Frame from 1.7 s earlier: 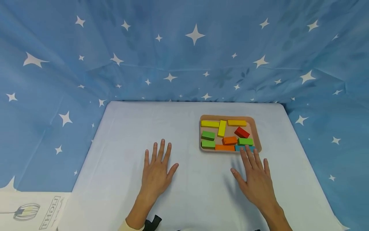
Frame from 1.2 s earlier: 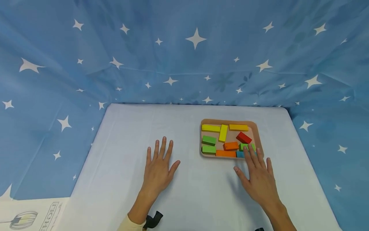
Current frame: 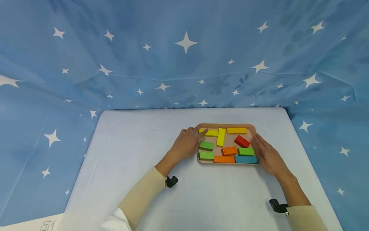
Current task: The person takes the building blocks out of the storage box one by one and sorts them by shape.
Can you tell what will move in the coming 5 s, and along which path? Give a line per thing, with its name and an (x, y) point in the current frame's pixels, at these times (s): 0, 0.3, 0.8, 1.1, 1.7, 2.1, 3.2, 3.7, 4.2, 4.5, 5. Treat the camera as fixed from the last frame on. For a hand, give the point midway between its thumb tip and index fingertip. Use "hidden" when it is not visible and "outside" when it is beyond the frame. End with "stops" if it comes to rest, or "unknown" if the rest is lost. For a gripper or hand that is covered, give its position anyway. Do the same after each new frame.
green wooden block: (206, 146) (206, 146) (210, 150) (210, 150) (211, 148) (207, 143) (160, 182) (162, 185) stops
left hand: (207, 138) (212, 146) (214, 152) (215, 151) (215, 149) (211, 144) (164, 182) (166, 187) (166, 187) (166, 187) (172, 168)

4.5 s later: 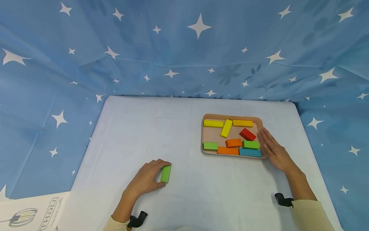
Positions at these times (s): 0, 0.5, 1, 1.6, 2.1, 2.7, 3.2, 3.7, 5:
green wooden block: (210, 146) (210, 146) (210, 146) (210, 146) (212, 149) (213, 148) (213, 148) (214, 147) (183, 162)
left hand: (170, 176) (177, 158) (202, 144) (218, 145) (217, 151) (218, 150) (218, 151) (221, 149) (188, 163)

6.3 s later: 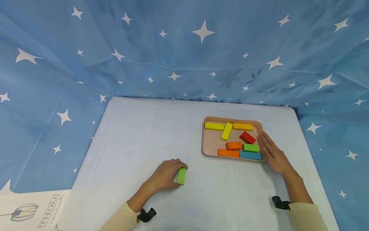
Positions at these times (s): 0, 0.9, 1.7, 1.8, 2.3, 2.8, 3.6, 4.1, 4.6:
green wooden block: (182, 176) (184, 174) (189, 172) stops
short orange wooden block: (234, 146) (234, 146) (234, 146) (234, 146) (234, 146) (236, 147) (236, 147) (231, 141) (220, 144)
left hand: (186, 177) (190, 172) (215, 152) (220, 151) (235, 146) (241, 149) (241, 149) (237, 143) (227, 147)

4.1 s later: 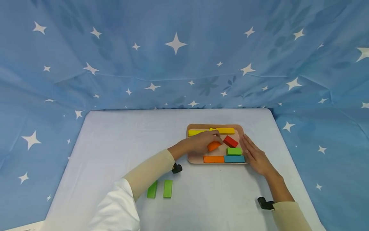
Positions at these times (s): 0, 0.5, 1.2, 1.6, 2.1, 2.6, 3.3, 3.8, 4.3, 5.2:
short orange wooden block: (214, 146) (203, 150) (192, 173) (188, 180) (187, 187) (187, 189) stops
left hand: (220, 148) (210, 153) (198, 175) (194, 183) (191, 189) (189, 190) (189, 193) (194, 176) (212, 155) (234, 140)

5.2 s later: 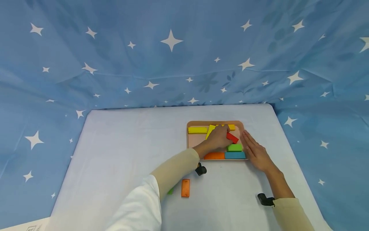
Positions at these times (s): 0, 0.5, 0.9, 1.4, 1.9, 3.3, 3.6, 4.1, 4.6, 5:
red wooden block: (232, 138) (235, 138) (235, 138) (236, 137) (233, 139) (221, 141) (214, 148) (206, 174) (206, 188) (206, 189)
left hand: (234, 137) (238, 137) (237, 137) (237, 136) (235, 137) (227, 143) (221, 151) (212, 178) (211, 191) (211, 192)

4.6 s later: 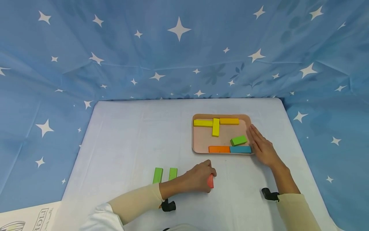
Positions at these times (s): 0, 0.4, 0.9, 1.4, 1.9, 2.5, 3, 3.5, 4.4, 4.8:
green wooden block: (239, 141) (239, 141) (239, 141) (239, 141) (239, 141) (241, 142) (240, 142) (238, 138) (230, 169) (229, 180)
left hand: (215, 184) (216, 185) (216, 185) (218, 179) (231, 150) (245, 143) (246, 142) (243, 139) (236, 171) (233, 182)

